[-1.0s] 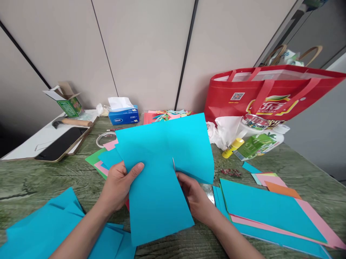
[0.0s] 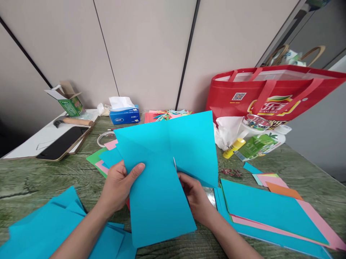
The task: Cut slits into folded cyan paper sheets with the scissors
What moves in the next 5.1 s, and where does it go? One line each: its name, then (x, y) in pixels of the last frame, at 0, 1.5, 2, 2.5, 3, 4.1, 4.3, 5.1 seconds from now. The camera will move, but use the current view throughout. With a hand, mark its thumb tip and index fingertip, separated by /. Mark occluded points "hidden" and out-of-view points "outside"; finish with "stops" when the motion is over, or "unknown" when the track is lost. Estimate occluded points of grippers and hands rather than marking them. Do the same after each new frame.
black-handled scissors: (176, 169) (178, 168) (177, 168) (178, 172) (179, 174) (180, 181) (178, 168) (179, 171)
cyan paper sheet: (162, 173) (163, 177) (161, 179) stops
left hand: (145, 164)/(143, 161) (146, 165)/(146, 158) (146, 164)/(147, 153) (148, 165)/(150, 156) (148, 165)/(150, 155) (149, 165)/(150, 153) (152, 168)/(155, 162) (151, 168)/(154, 162)

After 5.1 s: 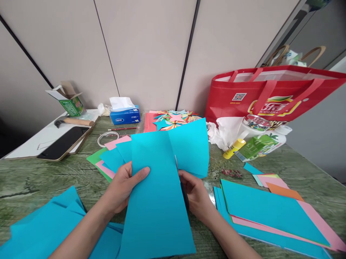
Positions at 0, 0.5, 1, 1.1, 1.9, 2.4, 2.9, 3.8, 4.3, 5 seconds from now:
black-handled scissors: (178, 171) (179, 174) (177, 172) (178, 185) (198, 168) (203, 166) (204, 168) (192, 178) (175, 192) (179, 182)
cyan paper sheet: (161, 181) (161, 182) (160, 177) (159, 183) (156, 190) (158, 191) (156, 191) (150, 184) (151, 179) (160, 182)
left hand: (151, 168)/(154, 162) (151, 168)/(153, 160) (147, 169)/(150, 159) (146, 165)/(149, 158) (143, 174)/(146, 164) (142, 164)/(143, 165) (145, 162)/(140, 159) (137, 158)/(135, 158) (136, 157)/(136, 158) (142, 165)/(140, 170)
right hand: (170, 190)/(167, 176) (171, 188)/(168, 179) (168, 190)/(166, 183) (170, 193)/(168, 186) (188, 169)/(185, 162) (190, 166)/(194, 158) (190, 168)/(193, 161) (188, 182)/(184, 171) (169, 206)/(163, 198) (168, 201)/(161, 181)

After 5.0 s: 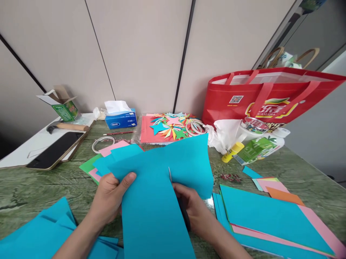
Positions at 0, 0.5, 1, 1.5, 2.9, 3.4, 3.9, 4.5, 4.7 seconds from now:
black-handled scissors: (176, 193) (173, 182) (172, 181) (172, 181) (173, 180) stops
cyan paper sheet: (157, 193) (157, 197) (156, 195) (156, 196) (157, 198) (157, 197) (156, 198) (157, 205) (156, 205)
left hand: (137, 175)/(136, 180) (140, 173)/(139, 171) (138, 173)/(138, 169) (139, 172)/(139, 167) (142, 175)/(141, 176) (141, 176)/(141, 174) (142, 177)/(142, 176) (143, 179)/(146, 181) (143, 179)/(146, 179)
right hand: (164, 216)/(158, 192) (163, 211)/(157, 192) (163, 209)/(158, 191) (162, 208)/(157, 192) (162, 206)/(159, 193) (162, 205)/(160, 194) (161, 210)/(161, 196) stops

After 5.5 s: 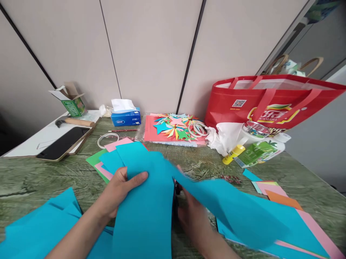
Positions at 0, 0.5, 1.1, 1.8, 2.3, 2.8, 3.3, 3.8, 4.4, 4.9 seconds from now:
black-handled scissors: (175, 187) (173, 195) (173, 176) (173, 176) (173, 176) (173, 176) (173, 177) (174, 178) (175, 180) (177, 178)
cyan paper sheet: (149, 201) (149, 200) (157, 200) (159, 201) (159, 201) (158, 201) (158, 201) (158, 201) (158, 201) (158, 205)

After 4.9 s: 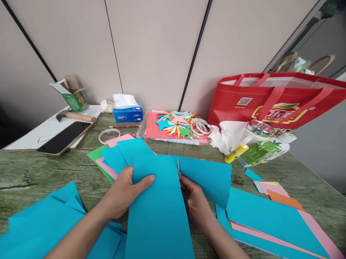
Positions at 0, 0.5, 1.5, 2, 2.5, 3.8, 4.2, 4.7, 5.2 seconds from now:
black-handled scissors: (180, 175) (180, 173) (178, 171) (178, 171) (180, 178) (184, 186) (226, 207) (186, 193) (235, 159)
cyan paper sheet: (159, 201) (159, 202) (159, 201) (158, 201) (159, 201) (157, 193) (147, 187) stops
cyan paper half-sheet: hidden hidden hidden hidden hidden (209, 185) (209, 185) (196, 178) (197, 163)
left hand: (154, 175)/(154, 172) (155, 174)/(157, 170) (154, 173)/(156, 169) (155, 173)/(157, 169) (155, 174)/(157, 169) (144, 161)/(148, 160) (136, 156)/(138, 154) (132, 152)/(132, 151) (137, 154)/(138, 152)
right hand: (169, 194)/(165, 176) (168, 193)/(166, 175) (168, 192)/(164, 180) (168, 192)/(164, 182) (168, 192)/(167, 184) (172, 186)/(172, 182) (221, 228)/(200, 206) (191, 197)/(182, 191) (217, 155)/(225, 155)

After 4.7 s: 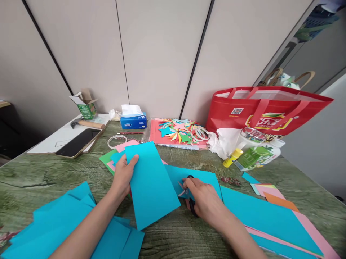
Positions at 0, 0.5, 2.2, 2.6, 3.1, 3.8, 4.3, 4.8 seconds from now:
black-handled scissors: (188, 193) (228, 159) hidden (179, 165) (184, 164) (190, 166) (219, 164) (213, 165)
cyan paper half-sheet: (197, 180) (197, 164) (203, 163) stops
creased cyan paper sheet: (121, 155) (121, 155) hidden (150, 167) (151, 154) (149, 147) (163, 143) (161, 148)
left hand: (140, 154)/(140, 154) (145, 156)/(145, 154) (144, 159)/(142, 152) (132, 157)/(130, 152) (124, 157)/(122, 154) (148, 161)/(150, 156) (148, 159)/(146, 156) (148, 161)/(148, 150)
right hand: (193, 197)/(184, 191) (214, 156)/(220, 156) unknown

